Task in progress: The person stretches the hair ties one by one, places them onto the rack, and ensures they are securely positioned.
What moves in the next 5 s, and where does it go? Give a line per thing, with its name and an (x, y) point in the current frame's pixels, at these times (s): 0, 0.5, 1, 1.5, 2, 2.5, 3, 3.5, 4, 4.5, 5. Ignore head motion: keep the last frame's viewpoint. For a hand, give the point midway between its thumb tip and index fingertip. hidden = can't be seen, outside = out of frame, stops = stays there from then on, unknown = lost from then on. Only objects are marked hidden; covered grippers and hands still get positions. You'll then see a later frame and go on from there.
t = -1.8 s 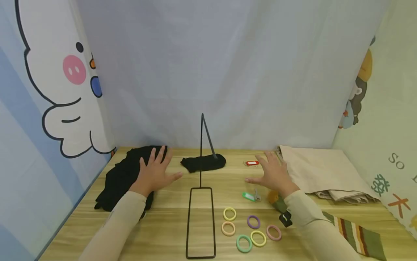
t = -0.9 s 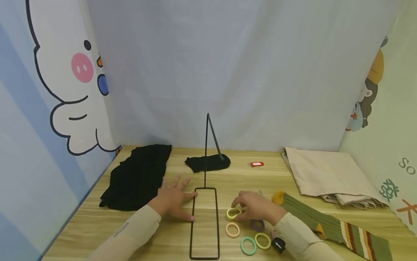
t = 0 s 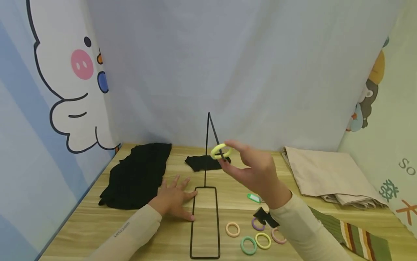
yellow hair tie: (220, 152) (214, 136) stops
purple hair tie: (259, 224) (259, 224) (259, 224) (259, 224) (258, 224) (255, 225) (247, 217) (235, 208) (223, 148) (214, 138) (214, 138)
right hand: (220, 151) (225, 148) (238, 190) (253, 214) (253, 219) (251, 221) (245, 214) (235, 203) (225, 150) (230, 176) (231, 211)

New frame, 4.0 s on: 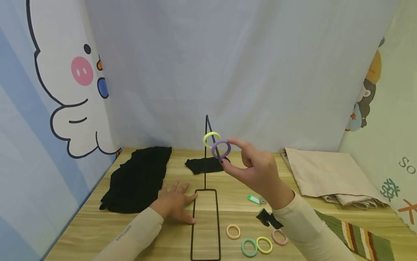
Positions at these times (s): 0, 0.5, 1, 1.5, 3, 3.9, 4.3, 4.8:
purple hair tie: (221, 149) (211, 139) stops
peach hair tie: (233, 232) (233, 232) (233, 232) (233, 231) (232, 205) (212, 141) stops
right hand: (223, 152) (229, 178) (231, 213) (229, 228) (230, 202) (226, 151) (237, 173) (260, 207)

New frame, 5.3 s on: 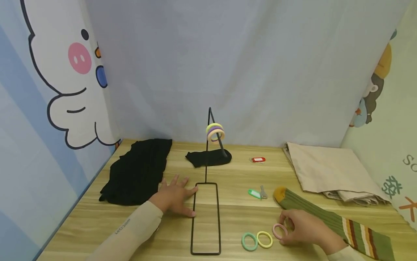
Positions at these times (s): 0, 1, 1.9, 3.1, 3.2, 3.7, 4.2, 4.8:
pink hair tie: (280, 231) (240, 222) (229, 182) (217, 139) stops
green hair tie: (250, 241) (250, 241) (250, 241) (250, 241) (250, 241) (250, 241) (249, 241) (236, 237)
right hand: (272, 229) (235, 218) (225, 180) (232, 193) (233, 201) (245, 233) (245, 235) (233, 230)

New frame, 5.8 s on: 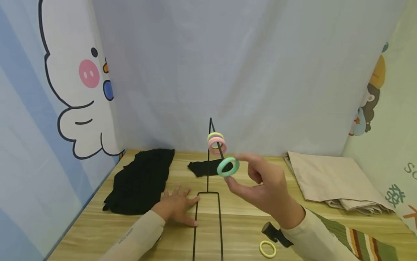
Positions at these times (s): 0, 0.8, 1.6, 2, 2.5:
green hair tie: (228, 167) (220, 155) stops
yellow hair tie: (268, 249) (268, 249) (267, 248) (263, 248) (243, 248)
right hand: (229, 166) (237, 202) (261, 241) (259, 243) (240, 241)

